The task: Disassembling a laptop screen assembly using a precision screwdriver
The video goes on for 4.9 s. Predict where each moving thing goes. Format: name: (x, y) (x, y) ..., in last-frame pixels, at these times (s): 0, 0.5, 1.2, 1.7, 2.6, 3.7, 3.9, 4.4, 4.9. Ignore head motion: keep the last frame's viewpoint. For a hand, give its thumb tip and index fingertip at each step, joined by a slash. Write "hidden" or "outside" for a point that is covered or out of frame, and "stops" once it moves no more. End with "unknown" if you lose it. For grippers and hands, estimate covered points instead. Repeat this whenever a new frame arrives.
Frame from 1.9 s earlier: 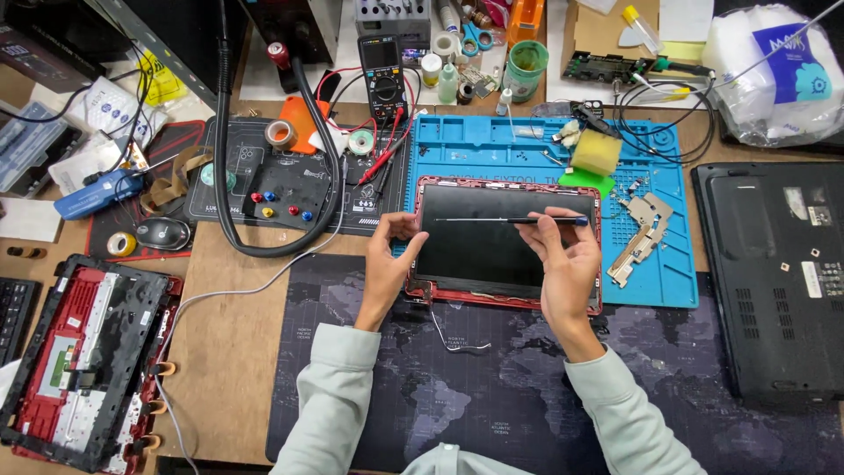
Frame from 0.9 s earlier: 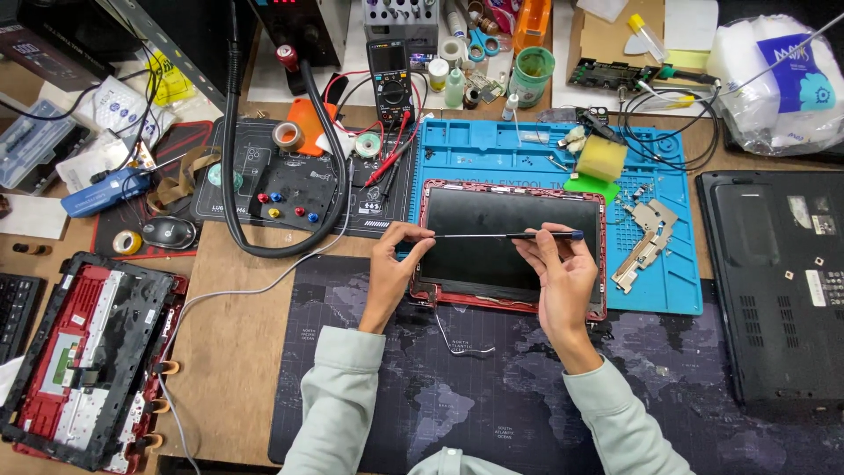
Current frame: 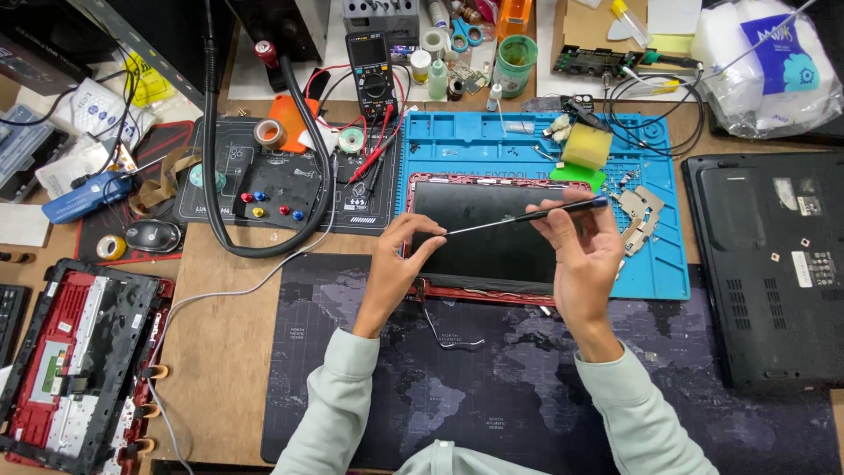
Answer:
precision screwdriver with black and blue handle: (530, 216) (654, 234) (654, 258) (643, 258) (648, 253) (645, 258) (647, 251) (602, 216) (551, 166)
left hand: (445, 239)/(446, 232) (545, 279)/(544, 233) (583, 289)/(586, 264) (585, 289)/(588, 264) (585, 289)/(591, 268) (585, 290)/(591, 268) (585, 289)/(591, 267) (560, 295)/(569, 269) (459, 208)/(463, 193)
right hand: (554, 208)/(563, 193) (676, 233)/(726, 224) (663, 258)/(691, 241) (644, 258)/(678, 243) (656, 252)/(676, 241) (641, 255)/(676, 254) (633, 253)/(664, 243) (593, 226)/(601, 198) (535, 168)/(541, 163)

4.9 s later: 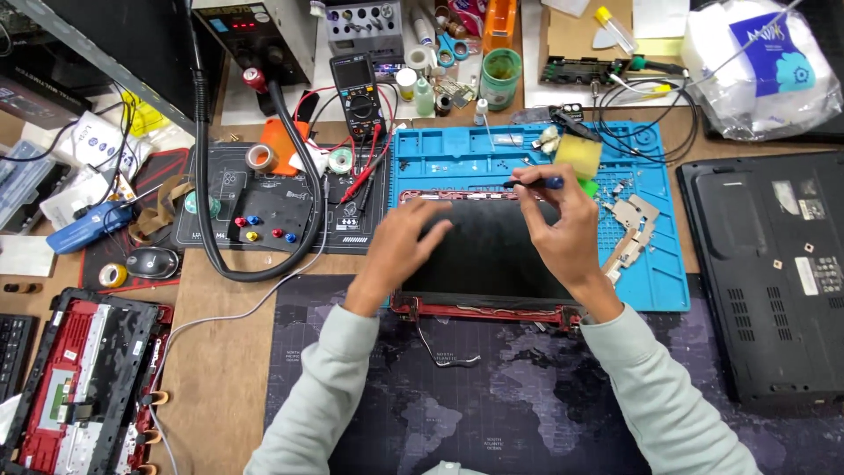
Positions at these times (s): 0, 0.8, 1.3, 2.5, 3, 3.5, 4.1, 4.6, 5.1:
precision screwdriver with black and blue handle: (534, 183) (512, 159) (510, 163) (450, 245) (445, 247) (437, 240) (375, 279) stops
left hand: (449, 225)/(453, 209) (413, 147)/(411, 146) (414, 146)/(416, 139) (369, 256)/(370, 252) (371, 259)/(374, 254) (366, 263)/(371, 245) (395, 298)/(393, 266) (396, 294)/(395, 271) (398, 295)/(395, 287)
right hand: (519, 185)/(524, 180) (512, 157)/(515, 152) (514, 161)/(516, 156) (466, 243)/(477, 233) (457, 245)/(469, 236) (445, 241)/(474, 202) (385, 281)/(379, 262) (384, 284)/(378, 265) (385, 272)/(386, 254)

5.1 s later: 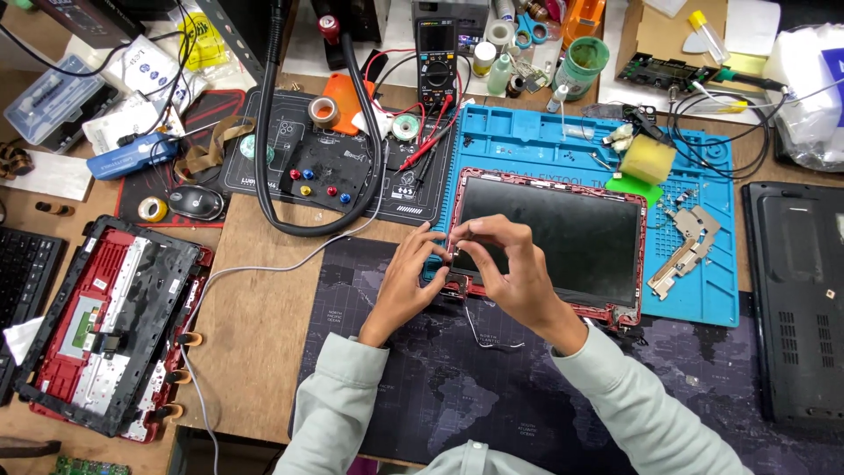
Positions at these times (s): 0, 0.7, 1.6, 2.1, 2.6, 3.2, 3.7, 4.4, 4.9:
precision screwdriver with black and blue handle: (452, 245) (454, 245) (459, 241) (453, 246) (447, 242) (533, 209) (593, 160) (590, 161) (586, 171)
left hand: (448, 272)/(448, 262) (449, 271)/(446, 261) (449, 271)/(447, 255) (450, 270)/(448, 254) (448, 266)/(446, 252) (470, 235)/(471, 232) (462, 135)/(461, 136) (462, 118)/(466, 114) (467, 123)/(467, 127)
right hand: (462, 242)/(472, 224) (452, 250)/(465, 234) (458, 244)/(464, 234) (449, 258)/(451, 245) (443, 256)/(447, 240) (546, 207)/(551, 190) (600, 165)/(599, 156) (595, 162)/(593, 159) (593, 174)/(589, 169)

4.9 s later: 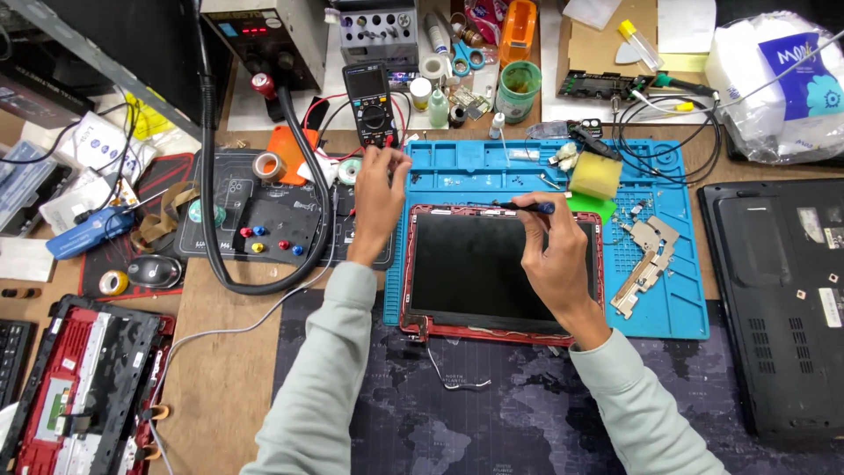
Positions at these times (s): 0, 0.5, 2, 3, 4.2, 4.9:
precision screwdriver with black and blue handle: (520, 206) (512, 251) (424, 276) (389, 287) (381, 289) (375, 292)
left hand: (408, 162)/(410, 166) (405, 266)/(410, 266) (371, 266)/(392, 249) (368, 267)/(406, 259) stops
right hand: (526, 208)/(522, 204) (535, 254)/(533, 246) (436, 276)/(453, 252) (390, 297)/(393, 287) (387, 293)/(381, 288) (379, 302)/(371, 293)

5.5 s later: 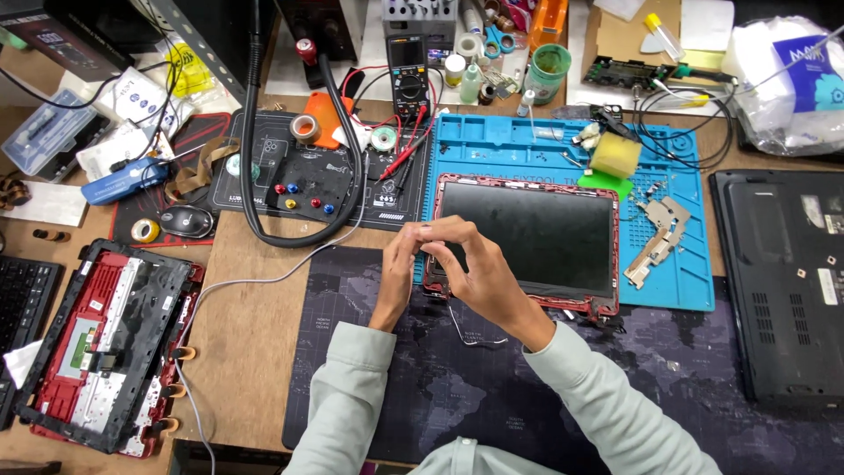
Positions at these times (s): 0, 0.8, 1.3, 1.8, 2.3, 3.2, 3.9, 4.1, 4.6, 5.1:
precision screwdriver with black and blue handle: (426, 237) (446, 243) (542, 177) (536, 151) (531, 141) (519, 147) (539, 154) (564, 175) (577, 223) (565, 223)
left hand: (411, 224)/(435, 232) (418, 227)/(437, 226) (432, 221)/(443, 218) (449, 139)/(451, 134) (455, 133)/(454, 129) (450, 129)/(448, 129) (451, 156)/(447, 156) (467, 185)/(465, 186) (476, 223)/(475, 223) (466, 223)/(465, 224)
right hand: (423, 246)/(419, 232) (447, 257)/(456, 237) (540, 182)/(549, 166) (539, 153)/(540, 148) (533, 143)/(531, 142) (528, 147)/(525, 143) (542, 160)/(547, 151) (589, 177)/(599, 169) (623, 226)/(636, 219) (609, 226)/(622, 218)

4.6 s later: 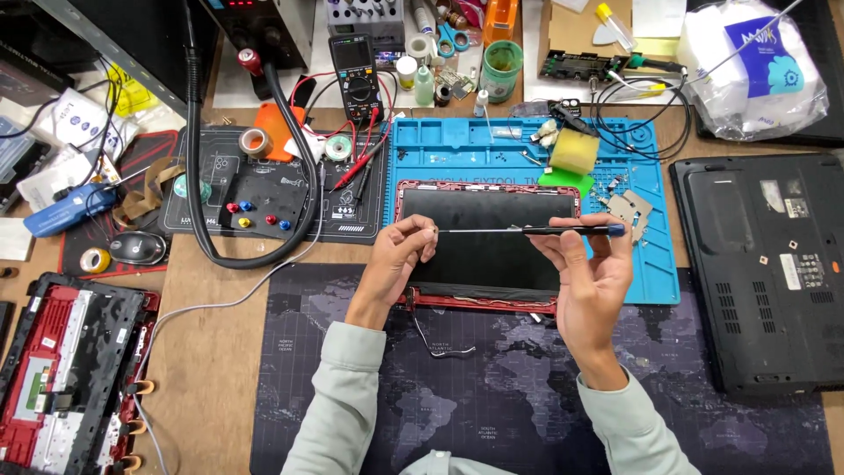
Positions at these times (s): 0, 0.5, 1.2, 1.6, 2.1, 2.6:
precision screwdriver with black and blue handle: (530, 230) (517, 231) (508, 234) (507, 234) (523, 232) (539, 237)
tiny screw: (437, 231) (425, 231) (417, 235) (417, 234) (438, 228) (442, 239)
left hand: (433, 233)/(433, 232) (422, 234)/(422, 234) (414, 237)/(413, 238) (414, 236)/(413, 237) (448, 245)/(444, 243) (442, 239)/(437, 245)
right hand: (574, 231)/(587, 223) (560, 232)/(573, 223) (550, 234)/(562, 227) (548, 233)/(560, 228) (557, 234)/(571, 227) (568, 237)/(580, 231)

